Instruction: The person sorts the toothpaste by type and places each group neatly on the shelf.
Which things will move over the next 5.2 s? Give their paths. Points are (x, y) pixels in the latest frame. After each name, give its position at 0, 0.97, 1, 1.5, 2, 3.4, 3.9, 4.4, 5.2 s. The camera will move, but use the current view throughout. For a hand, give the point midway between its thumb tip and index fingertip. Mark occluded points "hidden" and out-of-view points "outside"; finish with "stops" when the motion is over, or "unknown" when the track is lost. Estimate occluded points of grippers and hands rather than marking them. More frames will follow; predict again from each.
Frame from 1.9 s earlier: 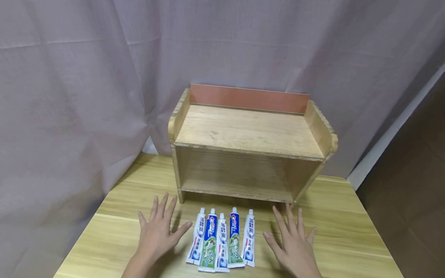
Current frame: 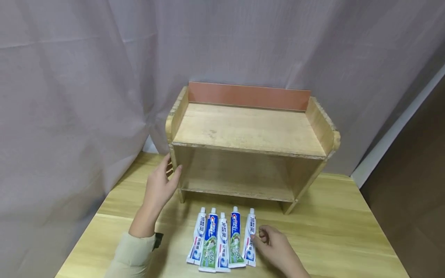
white and blue toothpaste tube: (250, 238) (251, 239) (251, 239) (254, 238) (252, 234) (265, 229) (268, 225) (271, 220) (272, 217)
right hand: (260, 233) (259, 241) (260, 241) (261, 239) (259, 236) (271, 228) (274, 223) (277, 220) (278, 216)

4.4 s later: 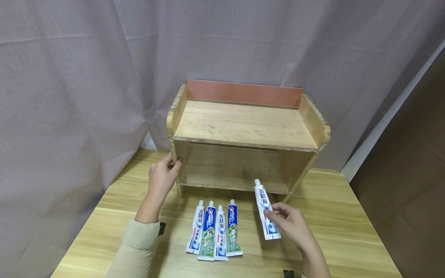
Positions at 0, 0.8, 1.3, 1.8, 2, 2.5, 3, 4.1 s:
white and blue toothpaste tube: (266, 211) (268, 208) (269, 207) (270, 205) (270, 206) (271, 205) (272, 203) (275, 199)
right hand: (272, 211) (274, 207) (275, 206) (276, 206) (276, 206) (278, 205) (280, 203) (283, 200)

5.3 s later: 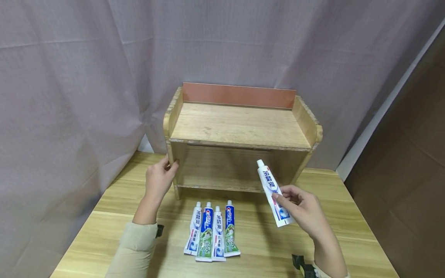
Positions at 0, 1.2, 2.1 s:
white and blue toothpaste tube: (273, 194) (279, 185) (279, 137)
right hand: (281, 194) (287, 185) (289, 138)

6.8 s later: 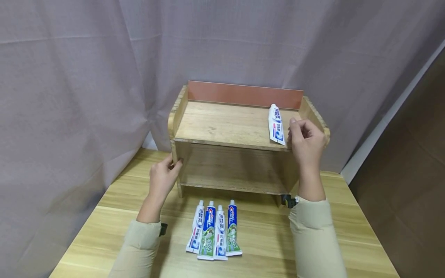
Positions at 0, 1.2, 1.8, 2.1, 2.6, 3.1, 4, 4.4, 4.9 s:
right hand: (299, 125) (306, 144) (285, 171) (280, 177) (276, 181) (270, 186) (264, 192) (261, 194) (257, 196)

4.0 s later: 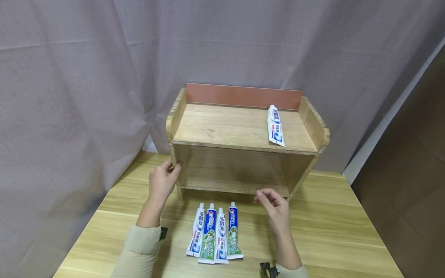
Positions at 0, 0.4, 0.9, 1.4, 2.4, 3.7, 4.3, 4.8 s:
right hand: (264, 194) (261, 196) (257, 198) (254, 200) (249, 202) (243, 211) (245, 212) (244, 215)

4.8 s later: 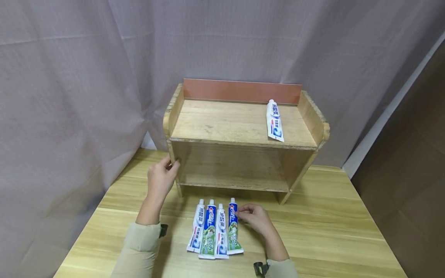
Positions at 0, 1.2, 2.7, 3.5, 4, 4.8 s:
right hand: (244, 211) (241, 218) (240, 221) stops

